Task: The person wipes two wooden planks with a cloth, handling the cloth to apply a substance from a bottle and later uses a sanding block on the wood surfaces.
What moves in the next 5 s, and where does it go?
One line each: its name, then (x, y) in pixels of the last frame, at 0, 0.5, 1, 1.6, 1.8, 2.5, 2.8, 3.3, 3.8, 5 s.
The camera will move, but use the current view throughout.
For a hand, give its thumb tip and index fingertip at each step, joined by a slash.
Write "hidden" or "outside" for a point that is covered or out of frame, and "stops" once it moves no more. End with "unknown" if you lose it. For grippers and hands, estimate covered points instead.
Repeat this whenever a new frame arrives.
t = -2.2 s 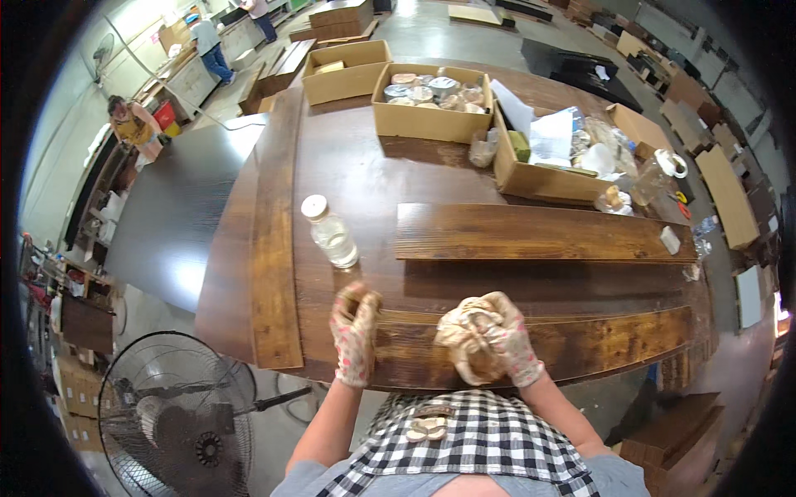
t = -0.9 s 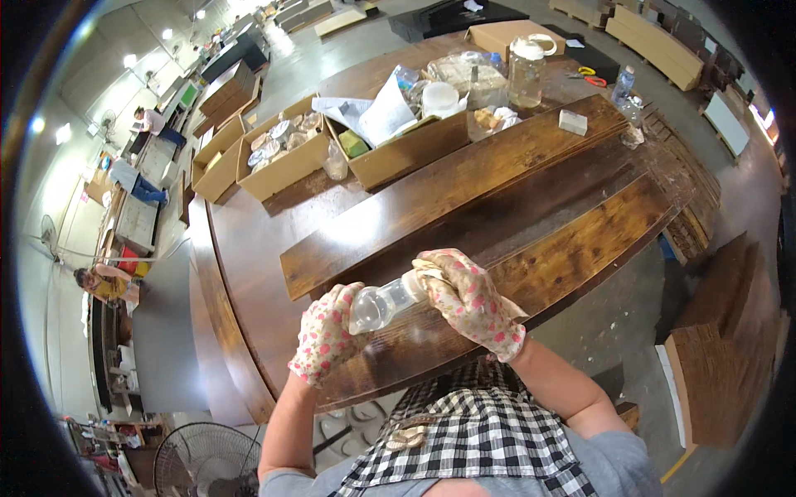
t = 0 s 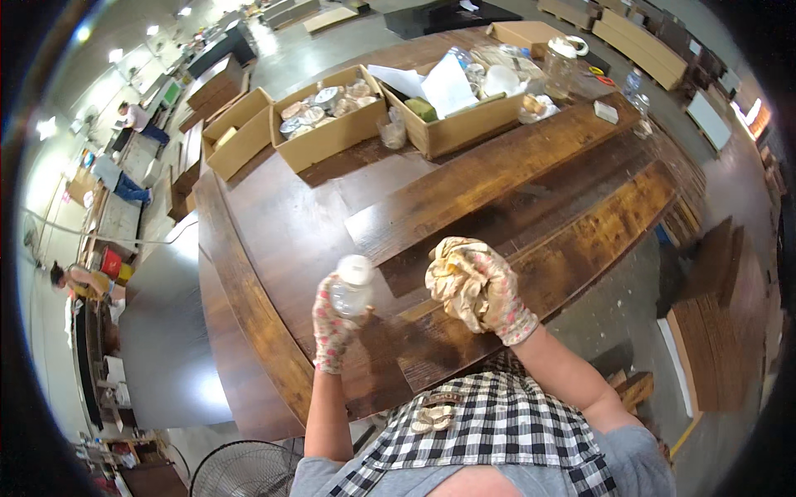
clear bottle with white cap: (352, 288) (292, 253) (299, 257) stops
stained beige rag: (458, 281) (606, 307) (566, 291) (597, 265) (595, 265) (674, 195) (649, 209) (654, 225) (598, 271) (493, 352)
left hand: (371, 303)/(342, 273) (310, 255)/(296, 250) (511, 290)/(517, 258) (509, 295)/(520, 262) (504, 303)/(510, 267) (503, 318)/(501, 281) (491, 323)/(494, 288) (496, 313)/(505, 279) (510, 296)/(523, 267) (440, 310)/(431, 289)
right hand: (479, 251)/(452, 246) (628, 289)/(621, 280) (561, 292)/(565, 278) (588, 268)/(591, 267) (594, 265)/(600, 257) (669, 192)/(671, 194) (650, 204)/(651, 204) (654, 216)/(656, 214) (594, 275)/(602, 261) (478, 375)/(469, 371)

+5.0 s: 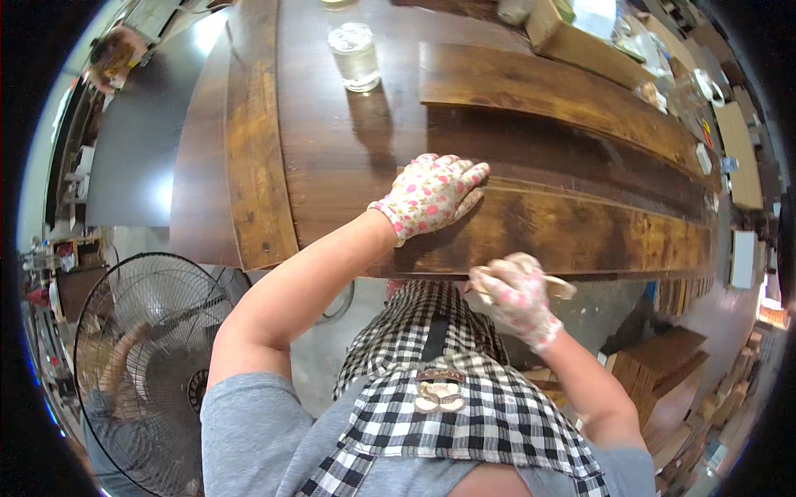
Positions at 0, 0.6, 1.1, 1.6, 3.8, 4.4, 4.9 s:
stained beige rag: (507, 276) (492, 279) (597, 282) (594, 246) (711, 242) (672, 219) (652, 224)
left hand: (479, 194)/(481, 167) (469, 185)/(465, 166) (462, 181)/(462, 162) (459, 207)/(470, 172) (618, 269)/(622, 238) (633, 248)/(638, 222) (650, 232)/(623, 190)
right hand: (475, 290)/(470, 280) (471, 283)/(468, 278) (578, 274)/(588, 268) (586, 223)/(584, 217) (712, 234)/(710, 231) (670, 214)/(674, 202) (671, 212)/(664, 194)

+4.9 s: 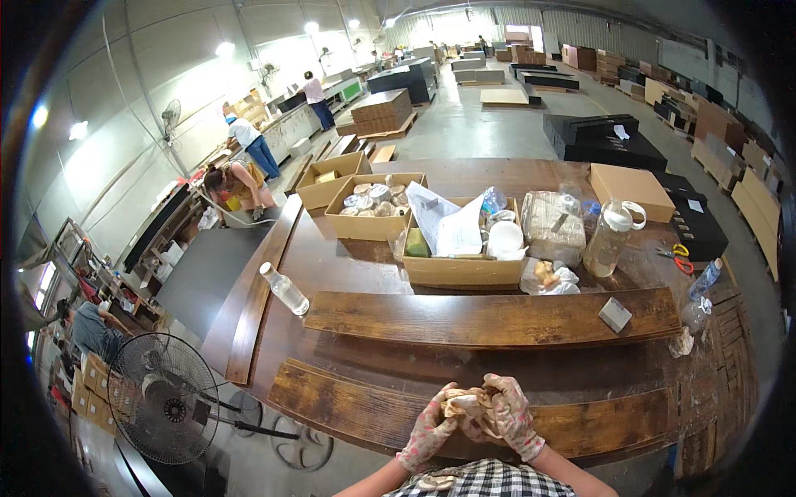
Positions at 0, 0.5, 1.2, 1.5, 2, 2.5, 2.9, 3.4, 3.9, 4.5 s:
stained beige rag: (473, 411) (494, 403) (502, 420) (500, 419) (482, 421) (497, 420) (496, 424) (500, 419) (498, 421) (500, 432)
left hand: (464, 418)/(454, 385) (483, 413)/(475, 379) (484, 394)/(485, 372) (475, 391)/(481, 376) (467, 401)/(467, 398) (484, 404)/(483, 402) (470, 417)/(482, 403) (473, 410)/(476, 385) (468, 416)/(468, 414) (476, 440)/(483, 417)
right hand: (492, 397)/(489, 381) (486, 398)/(483, 376) (487, 395)/(485, 391) (490, 391)/(487, 393) (477, 407)/(476, 406) (486, 399)/(487, 404) (485, 396)/(487, 402) (490, 400)/(492, 398) (493, 402)/(494, 405) (486, 411)/(489, 421)

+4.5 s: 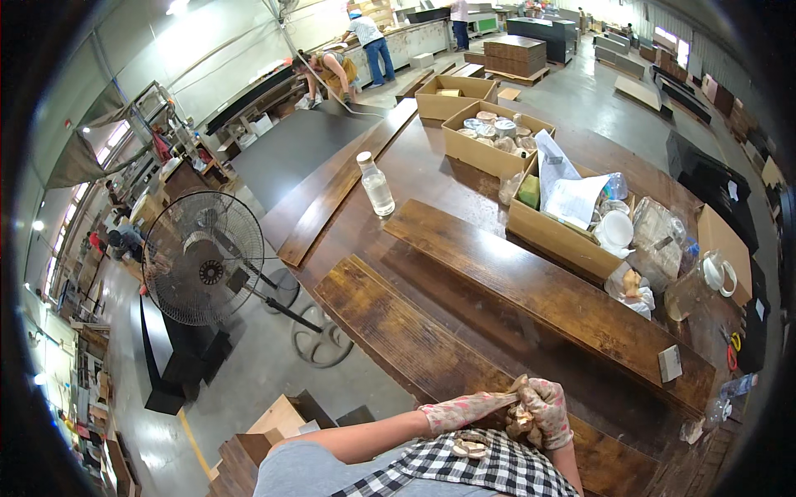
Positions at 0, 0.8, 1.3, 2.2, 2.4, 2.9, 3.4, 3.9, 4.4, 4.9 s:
stained beige rag: (522, 416) (526, 395) (540, 396) (543, 397) (542, 394) (557, 392) (556, 415) (570, 431) (602, 426) (590, 395)
left hand: (498, 412)/(514, 393) (485, 384)/(510, 362) (488, 367)/(524, 367) (525, 383)/(554, 353) (525, 367)/(541, 348) (495, 388)/(515, 381) (458, 344)/(488, 346) (518, 373)/(527, 376) (575, 373)/(584, 362) (578, 347)/(586, 343)
right hand: (522, 389)/(519, 400) (527, 368)/(519, 358) (542, 367)/(529, 365) (558, 358)/(545, 367) (548, 358)/(535, 358) (585, 355)/(579, 359) (572, 377)/(571, 374) (585, 404)/(587, 398) (617, 399)/(621, 390) (597, 379)/(615, 360)

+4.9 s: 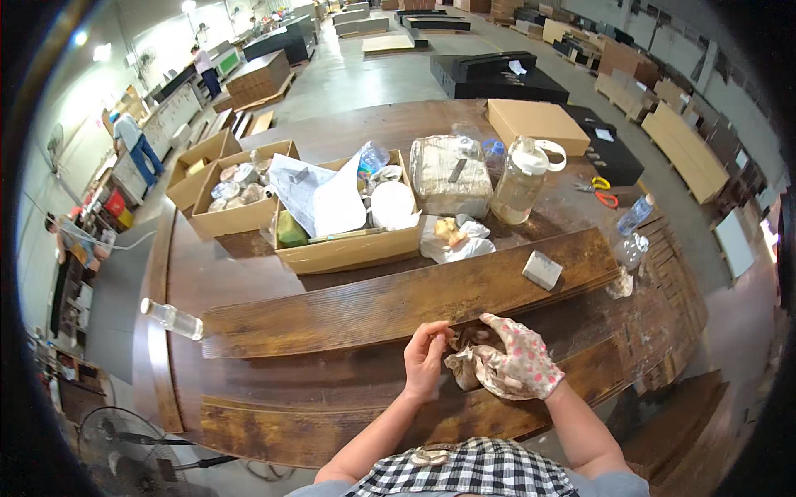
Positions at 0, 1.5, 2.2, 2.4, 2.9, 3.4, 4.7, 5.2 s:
stained beige rag: (488, 370) hidden (546, 394) stops
partly eaten apple: (449, 232) (479, 343) hidden hidden hidden (481, 237) (532, 366) (539, 358)
white cloth: (471, 241) (471, 241) (471, 241) (471, 241) (471, 241) (471, 241) (453, 241) (445, 238)
left hand: (441, 335)/(446, 325) (463, 350)/(466, 333) (463, 359)/(464, 342) (465, 360)/(465, 342) (466, 359)/(466, 340) (469, 357)/(470, 337) (445, 255)/(440, 248) (455, 198)/(449, 204)
right hand: (484, 347)/(487, 317) (568, 356)/(424, 270) (539, 359)/(392, 350) (550, 352)/(406, 354) (501, 351)/(443, 327) (485, 250)/(483, 208) (526, 383)/(536, 342) (531, 376)/(541, 339)

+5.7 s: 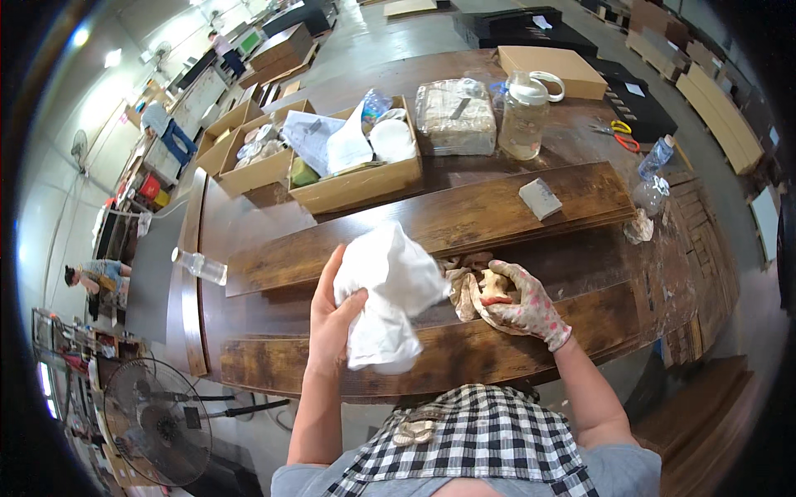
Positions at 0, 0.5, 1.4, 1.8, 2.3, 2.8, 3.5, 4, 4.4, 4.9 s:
partly eaten apple: (498, 287) (473, 284) (488, 275) stops
white cloth: (387, 296) (375, 326) (410, 274) (442, 284) (392, 275) (413, 297) (440, 312) (435, 287) (475, 325) (554, 337)
left hand: (361, 291)/(349, 252) (339, 301)/(351, 304) (416, 311)/(425, 286) (429, 337)/(431, 315) (387, 292)/(407, 284) (374, 311)/(423, 290) (443, 338)/(430, 310) (428, 330)/(449, 313) (462, 320)/(451, 279) (480, 287)/(490, 254)
right hand: (488, 309)/(494, 265) (472, 305)/(468, 264) (425, 318)/(423, 281) (440, 251)/(419, 259) (400, 290)/(393, 258) (405, 275)/(390, 256) (405, 319)/(396, 291) (438, 276)/(437, 253) (471, 313)/(450, 290) (551, 304)/(533, 309)

